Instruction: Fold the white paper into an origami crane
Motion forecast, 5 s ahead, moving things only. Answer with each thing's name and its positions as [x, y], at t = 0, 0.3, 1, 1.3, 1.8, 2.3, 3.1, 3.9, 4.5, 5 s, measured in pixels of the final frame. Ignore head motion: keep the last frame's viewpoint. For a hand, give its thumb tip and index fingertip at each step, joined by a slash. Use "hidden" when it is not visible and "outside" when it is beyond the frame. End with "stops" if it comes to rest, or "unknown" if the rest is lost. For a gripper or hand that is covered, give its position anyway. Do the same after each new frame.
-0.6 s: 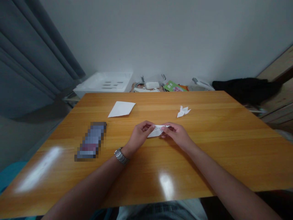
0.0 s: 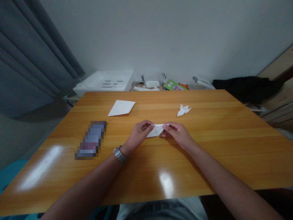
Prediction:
partly folded white origami paper: [157, 130] [157, 133] [156, 135] [156, 134] [156, 134] [156, 139] [155, 141] stops
left hand: [155, 126]/[154, 128] [158, 129]/[156, 130] [159, 132]/[157, 131] [159, 131]/[156, 131] [159, 131]/[156, 131] [161, 132]/[159, 133] [163, 133]/[160, 134] [164, 136]/[163, 138] [162, 135]/[162, 139] [163, 134]/[161, 137]
right hand: [163, 126]/[161, 128] [163, 127]/[162, 127] [166, 123]/[163, 128] [167, 124]/[166, 126] [170, 120]/[168, 125] [163, 128]/[163, 130] [163, 127]/[163, 130] [164, 127]/[165, 131] [164, 131]/[162, 132] [162, 131]/[162, 132]

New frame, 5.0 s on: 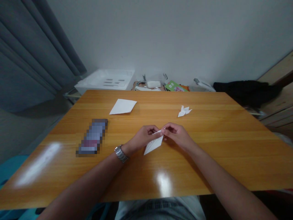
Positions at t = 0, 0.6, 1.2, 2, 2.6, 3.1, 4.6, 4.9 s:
partly folded white origami paper: [154, 142] [157, 129] [158, 134] [159, 129] [159, 137] [159, 136] [158, 136] [157, 134]
left hand: [163, 134]/[161, 137] [158, 126]/[155, 126] [160, 130]/[158, 131] [156, 124]/[154, 123] [156, 123]/[156, 124] [154, 121]/[156, 126] [160, 129]/[158, 131] [158, 127]/[157, 130]
right hand: [163, 131]/[163, 132] [167, 123]/[168, 125] [161, 130]/[161, 132] [163, 127]/[163, 128] [159, 133]/[158, 136] [158, 133]/[158, 137] stops

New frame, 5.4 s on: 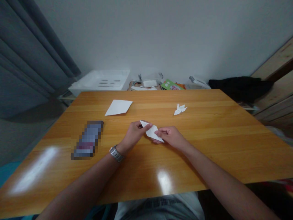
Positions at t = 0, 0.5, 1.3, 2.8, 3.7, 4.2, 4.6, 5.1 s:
left hand: [152, 125]/[152, 129] [150, 121]/[149, 124] [154, 126]/[152, 126] [155, 136]/[158, 130] [156, 136]/[155, 130] [156, 133]/[156, 130] [153, 133]/[155, 131] [152, 135]/[156, 128]
right hand: [155, 132]/[154, 140] [156, 130]/[154, 135] [158, 129]/[158, 132] [160, 132]/[155, 127] [161, 133]/[156, 130] [160, 133]/[158, 131] [160, 133]/[157, 132] [160, 140]/[156, 140]

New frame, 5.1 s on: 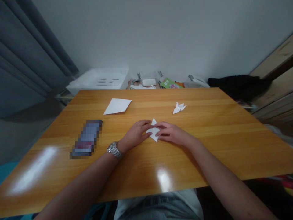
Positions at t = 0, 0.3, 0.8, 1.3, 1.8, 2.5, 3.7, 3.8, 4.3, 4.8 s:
left hand: [151, 133]/[155, 127] [151, 132]/[155, 129] [153, 134]/[154, 135] [154, 135]/[154, 130] [153, 130]/[152, 132] [150, 126]/[151, 127] [152, 128]/[152, 125] [151, 128]/[149, 125] [154, 126]/[150, 126] [152, 128]/[154, 127]
right hand: [159, 138]/[155, 138] [158, 134]/[155, 136] [159, 133]/[157, 134] [158, 134]/[155, 133] [157, 132]/[157, 132] [160, 128]/[159, 129] [157, 134]/[156, 130] [159, 132]/[157, 129] [154, 125]/[152, 126] [157, 128]/[153, 127]

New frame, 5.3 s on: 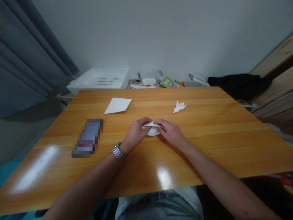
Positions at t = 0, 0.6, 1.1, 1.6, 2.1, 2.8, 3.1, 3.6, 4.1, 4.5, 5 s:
partly folded white origami paper: [153, 128] [153, 128] [155, 127] [155, 129] [155, 131] [157, 125] [156, 132] [156, 129] [158, 130] stops
left hand: [151, 126]/[154, 125] [154, 127]/[155, 122] [153, 123]/[155, 120] [155, 124]/[153, 123] [155, 124]/[152, 125] [152, 126]/[155, 119] [151, 126]/[156, 124] [149, 120]/[153, 121] [154, 124]/[155, 122] stops
right hand: [158, 128]/[153, 125] [159, 127]/[155, 124] [158, 126]/[157, 123] [158, 124]/[158, 125] [158, 125]/[158, 126] [161, 122]/[160, 123] [157, 128]/[157, 127] [158, 126]/[158, 126] [158, 126]/[158, 127] [160, 126]/[159, 127] [160, 124]/[160, 124]

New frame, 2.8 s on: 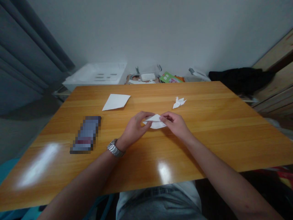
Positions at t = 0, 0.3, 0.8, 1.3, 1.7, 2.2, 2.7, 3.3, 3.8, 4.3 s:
partly folded white origami paper: [156, 122] [155, 128] [155, 125] [157, 126] [158, 126] [158, 126] [158, 125] [158, 128] [159, 128] [156, 124]
left hand: [151, 122]/[154, 115] [150, 123]/[155, 121] [148, 117]/[152, 117] [153, 120]/[154, 118] [152, 120]/[153, 119] [153, 120]/[152, 117] [153, 119]/[151, 118] [154, 120]/[152, 119] [153, 119]/[152, 120] [151, 119]/[151, 118]
right hand: [160, 118]/[160, 119] [156, 124]/[156, 123] [157, 123]/[157, 123] [158, 122]/[158, 123] [159, 122]/[158, 123] [159, 120]/[159, 120] [159, 120]/[159, 119] [157, 123]/[157, 121] [158, 122]/[158, 122] [160, 122]/[160, 121]

